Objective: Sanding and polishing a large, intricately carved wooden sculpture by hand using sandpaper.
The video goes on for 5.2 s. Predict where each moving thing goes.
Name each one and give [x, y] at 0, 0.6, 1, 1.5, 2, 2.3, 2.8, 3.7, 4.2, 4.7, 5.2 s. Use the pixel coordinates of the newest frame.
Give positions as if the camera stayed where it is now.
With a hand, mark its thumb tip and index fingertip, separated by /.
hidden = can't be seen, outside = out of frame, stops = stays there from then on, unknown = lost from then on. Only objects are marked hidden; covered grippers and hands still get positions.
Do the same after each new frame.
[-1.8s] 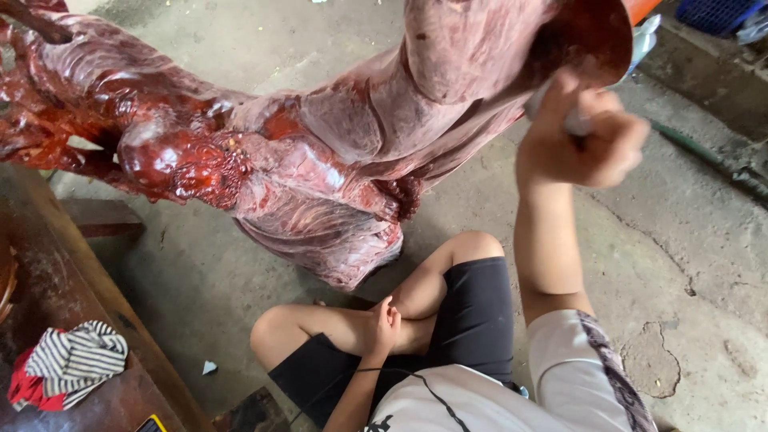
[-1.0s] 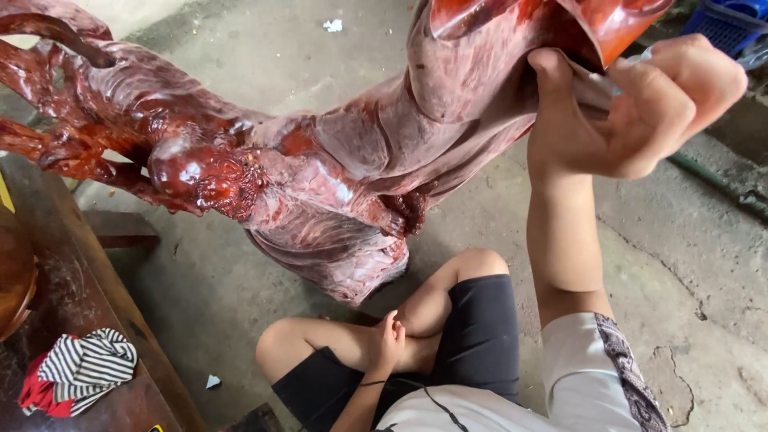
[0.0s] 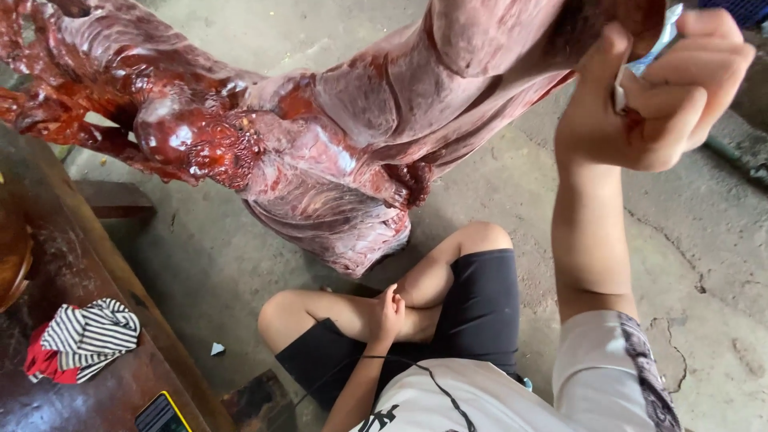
small folded piece of sandpaper: [620, 89] [643, 59] [671, 62] [685, 48] [619, 73] [625, 49] [599, 56] [654, 35] [629, 59] [629, 42] [529, 109]
right hand: [624, 25]/[630, 105] outside/[655, 73] outside/[690, 74] outside/[677, 61] [626, 10]/[679, 42] outside/[616, 46] outside/[602, 52] outside/[654, 69] outside/[643, 54] outside/[645, 31] [503, 52]/[519, 83]

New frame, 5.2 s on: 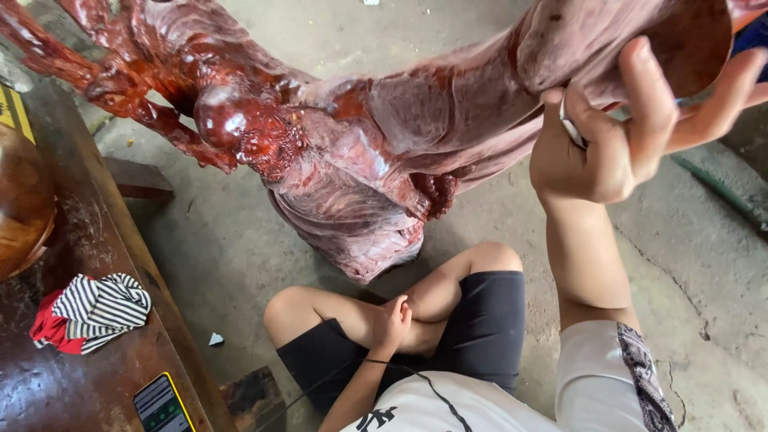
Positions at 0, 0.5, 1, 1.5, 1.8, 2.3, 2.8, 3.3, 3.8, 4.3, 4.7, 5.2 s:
small folded piece of sandpaper: [570, 124] [569, 123] [655, 90] [610, 130] [523, 159] [520, 168] [468, 190] [464, 172] [452, 191] [448, 189] [456, 183] [467, 189]
right hand: [552, 70]/[563, 99] [564, 66]/[560, 92] [649, 45]/[638, 91] [624, 98]/[601, 127] [527, 137]/[533, 148] [524, 141]/[520, 148] [469, 167]/[473, 182] [477, 152]/[476, 167] [453, 166]/[459, 184] [442, 166]/[445, 187] [458, 162]/[460, 178] [466, 169]/[461, 186]

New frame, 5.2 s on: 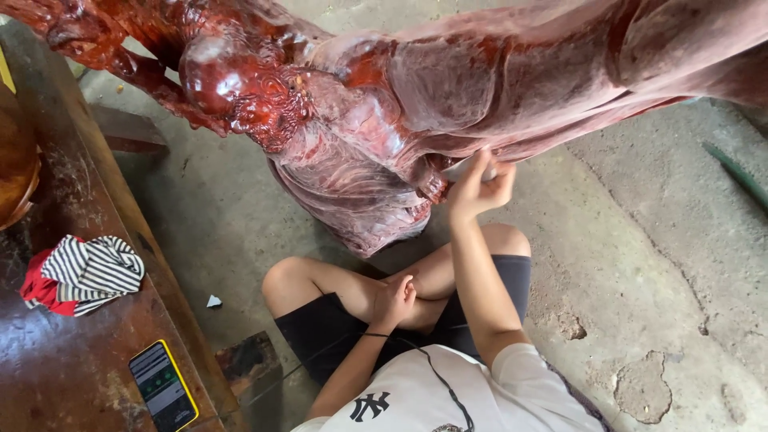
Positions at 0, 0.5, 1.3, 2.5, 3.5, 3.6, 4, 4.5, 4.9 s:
small folded piece of sandpaper: [487, 172] [488, 172] [500, 162] [488, 169] [448, 182] [452, 178] [448, 173] [467, 171] [462, 172]
right hand: [489, 149]/[480, 168] [485, 151]/[483, 166] [517, 136]/[517, 165] [494, 143]/[498, 163] [457, 153]/[465, 175] [451, 156]/[461, 175] [461, 153]/[468, 167] [470, 152]/[473, 166] [474, 156]/[475, 172]

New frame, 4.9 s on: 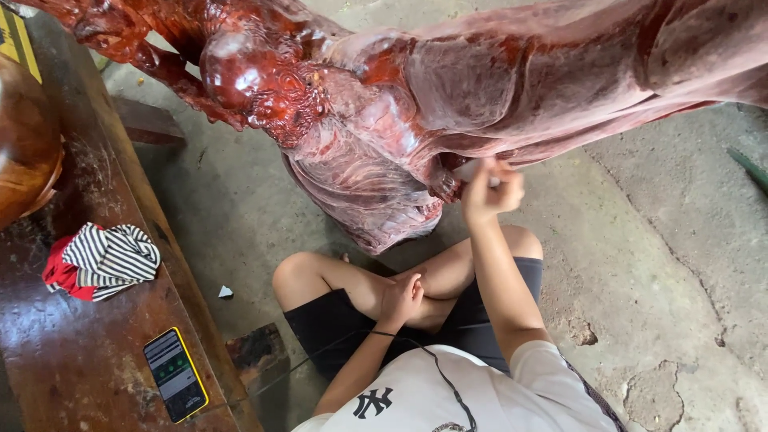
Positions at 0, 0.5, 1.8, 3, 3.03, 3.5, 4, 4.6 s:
small folded piece of sandpaper: [475, 173] [432, 185] [433, 168] [424, 175] [422, 175] [423, 172] [418, 188] [417, 183]
left hand: [419, 283]/[420, 275] [416, 283]/[418, 276] [417, 283]/[420, 276] [415, 292]/[415, 280] [414, 293]/[414, 280] stops
right hand: [488, 157]/[488, 173] [435, 176]/[430, 174] [450, 168]/[430, 159] [430, 180]/[422, 170] [427, 179]/[422, 169] [433, 171]/[422, 164] [428, 182]/[415, 182] [419, 190]/[416, 177]

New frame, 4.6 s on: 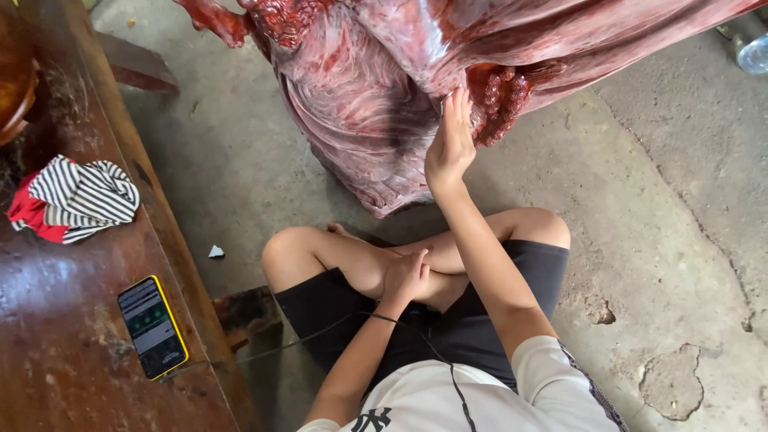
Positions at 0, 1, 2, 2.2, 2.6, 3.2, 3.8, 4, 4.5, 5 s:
small folded piece of sandpaper: [444, 106] [481, 154] [473, 143] [476, 157] stops
right hand: [445, 116]/[443, 97] [490, 159]/[482, 148] [470, 139]/[469, 126] [472, 147]/[472, 134] [468, 140]/[465, 136] stops

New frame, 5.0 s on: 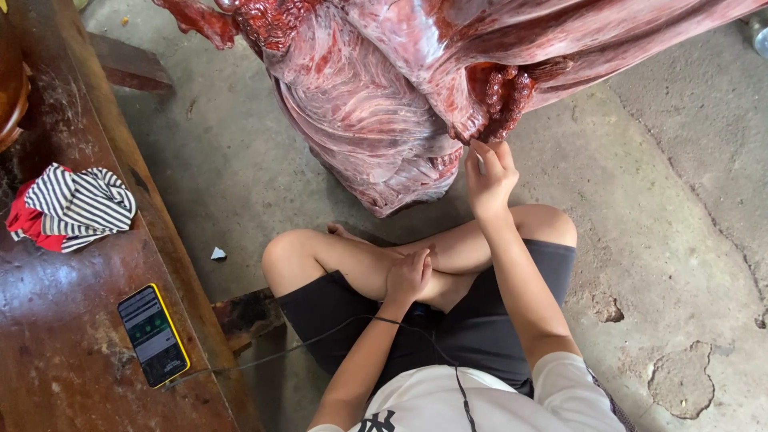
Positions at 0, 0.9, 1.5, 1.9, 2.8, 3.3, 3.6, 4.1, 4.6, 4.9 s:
small folded piece of sandpaper: [479, 160] [472, 156] [479, 160] [488, 164] [487, 152] [476, 141] [481, 136] [487, 136] [487, 124] [488, 133]
right hand: [476, 147]/[471, 144] [474, 152]/[470, 149] [476, 150]/[472, 150] [474, 155]/[474, 152] [477, 139]/[475, 142] [468, 128]/[467, 132] [470, 128]/[475, 131] [467, 131]/[481, 139] [474, 116]/[487, 131] [476, 120]/[487, 131]

